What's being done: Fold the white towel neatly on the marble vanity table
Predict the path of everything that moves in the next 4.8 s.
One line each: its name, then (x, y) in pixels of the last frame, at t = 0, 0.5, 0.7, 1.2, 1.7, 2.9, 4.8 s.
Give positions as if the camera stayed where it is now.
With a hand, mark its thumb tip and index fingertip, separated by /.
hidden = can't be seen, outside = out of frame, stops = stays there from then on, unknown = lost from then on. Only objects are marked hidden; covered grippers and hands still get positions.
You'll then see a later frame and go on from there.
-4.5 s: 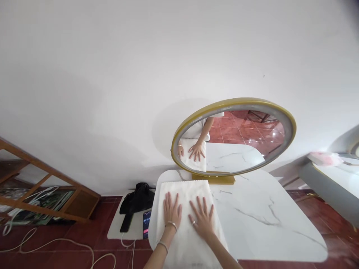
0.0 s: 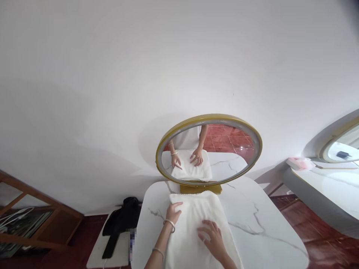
white towel: (199, 230) (228, 196) (209, 157) (209, 146) (222, 145) (226, 150) (205, 182)
left hand: (180, 212)/(184, 205) (213, 198)/(227, 178) (187, 130)/(187, 114) (210, 125)/(213, 115) (226, 111)/(226, 112) (255, 135)/(258, 136) (195, 190)/(195, 186)

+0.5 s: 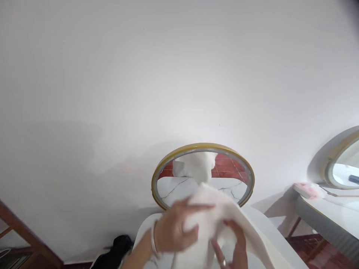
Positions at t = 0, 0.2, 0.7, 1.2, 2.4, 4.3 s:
white towel: (216, 228) (197, 184) (201, 173) (214, 171) (221, 176) (205, 214)
left hand: (201, 230)/(214, 207) (177, 159)/(178, 145) (200, 153)/(203, 143) (213, 140)/(214, 140) (243, 161)/(248, 162) (195, 224)/(195, 219)

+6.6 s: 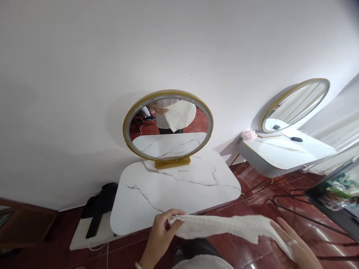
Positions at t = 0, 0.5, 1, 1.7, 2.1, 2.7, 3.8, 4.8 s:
white towel: (227, 226) (216, 193) (211, 186) (211, 184) (205, 171) (206, 165) (209, 166) (212, 185)
left hand: (182, 218)/(184, 216) (190, 172)/(189, 174) (191, 171)/(190, 168) (197, 165)/(193, 159) (195, 156)/(192, 154) (198, 156)/(194, 153) (206, 174)/(202, 165) (200, 174)/(193, 165)
right hand: (275, 228)/(277, 216) (231, 172)/(230, 170) (220, 166)/(221, 161) (205, 166)/(203, 158) (202, 154)/(201, 151) (207, 156)/(208, 150) (215, 168)/(215, 161) (214, 179)/(215, 168)

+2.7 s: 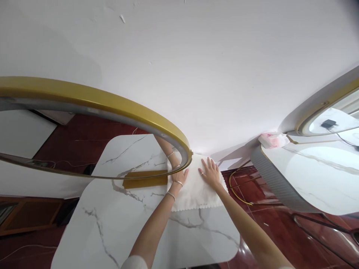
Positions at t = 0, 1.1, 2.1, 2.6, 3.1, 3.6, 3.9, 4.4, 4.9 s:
white towel: (196, 183) (199, 186) (196, 220) (155, 219) (133, 221) (157, 228) (121, 227) (114, 230) (121, 203)
left hand: (187, 168)/(183, 163) (193, 198)/(189, 185) (184, 197)/(176, 184) (146, 204)/(140, 192) (130, 205)/(121, 195) (153, 236)/(153, 213) (118, 233)/(120, 214) (112, 205)/(110, 193) (115, 183)/(114, 175)
right hand: (200, 169)/(202, 160) (208, 190)/(210, 178) (201, 211)/(205, 194) (147, 249)/(145, 224) (136, 230)/(133, 215) (158, 225)/(165, 206) (120, 229)/(128, 211) (119, 206)/(124, 192) (122, 181)/(128, 172)

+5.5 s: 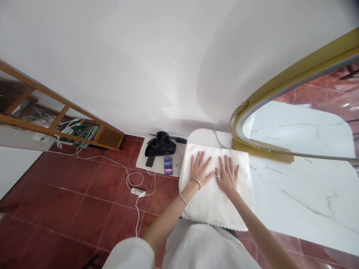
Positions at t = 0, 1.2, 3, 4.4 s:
white towel: (216, 185) (207, 171) hidden outside
left hand: (214, 170)/(211, 156) (195, 170)/(193, 158) unknown
right hand: (217, 168)/(220, 156) (200, 178)/(201, 165) unknown

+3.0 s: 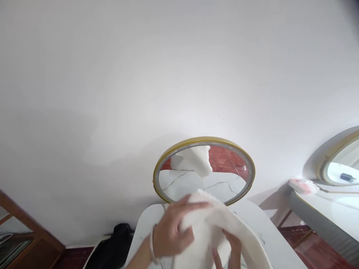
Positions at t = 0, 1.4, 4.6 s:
white towel: (213, 230) (196, 164) (205, 152)
left hand: (192, 230)/(208, 206) (185, 136)/(187, 137) (196, 168)/(190, 158)

